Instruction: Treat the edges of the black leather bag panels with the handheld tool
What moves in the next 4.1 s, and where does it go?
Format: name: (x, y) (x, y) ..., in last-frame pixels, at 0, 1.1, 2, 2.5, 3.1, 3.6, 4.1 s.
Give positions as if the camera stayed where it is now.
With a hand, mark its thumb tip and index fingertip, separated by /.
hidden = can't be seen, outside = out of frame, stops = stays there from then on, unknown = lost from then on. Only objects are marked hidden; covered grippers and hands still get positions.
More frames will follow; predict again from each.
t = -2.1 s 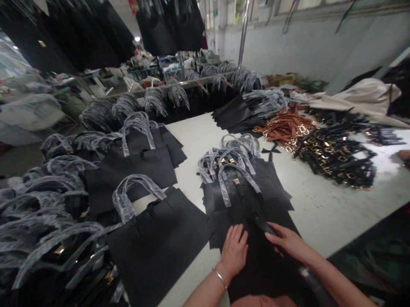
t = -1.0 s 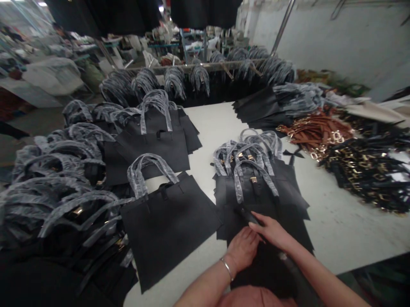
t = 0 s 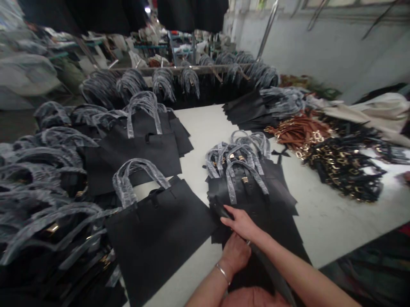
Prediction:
black handheld nozzle tool with hose: (225, 214) (302, 212) (359, 257) (328, 265) (307, 269) (326, 277) (337, 283)
black leather bag panel with gold clasp: (256, 232) (256, 232) (256, 232) (249, 232) (252, 238) (271, 183) (278, 214)
right hand: (225, 220)/(224, 206) (298, 205)/(299, 209) (365, 264)/(356, 254) (339, 280)/(324, 263) (315, 286)/(306, 265) (337, 294)/(325, 274) (348, 300)/(335, 283)

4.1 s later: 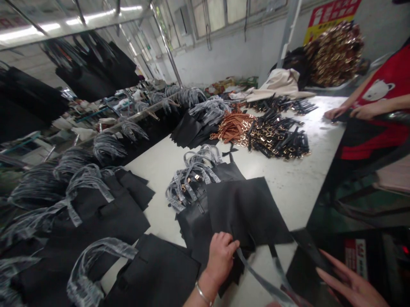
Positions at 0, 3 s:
black handheld nozzle tool with hose: (312, 252) (292, 231)
black leather bag panel with gold clasp: (247, 213) (238, 246)
left hand: (231, 244)/(240, 244) (206, 229)/(198, 222)
right hand: (321, 266)/(314, 250) (292, 239)/(299, 232)

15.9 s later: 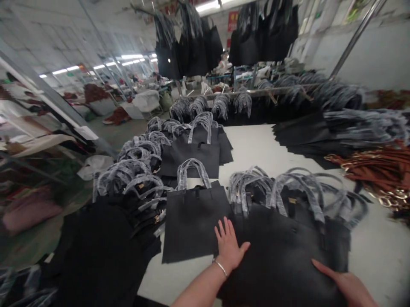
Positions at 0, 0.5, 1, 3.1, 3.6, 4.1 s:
black leather bag panel with strap: (193, 222) (195, 215) (197, 214) hidden (225, 202) (225, 202)
stack of black leather bag panels: (282, 260) (291, 271) (300, 282) hidden (302, 274) (286, 260)
left hand: (245, 240)/(229, 220) (223, 214)/(219, 204) (224, 205)/(228, 209) unknown

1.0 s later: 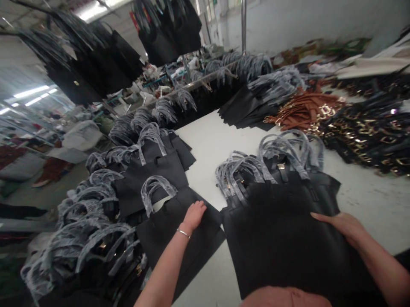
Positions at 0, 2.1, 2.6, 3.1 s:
black leather bag panel with strap: (178, 237) hidden (201, 206) (201, 206)
stack of black leather bag panels: (285, 239) hidden (284, 231) (264, 233)

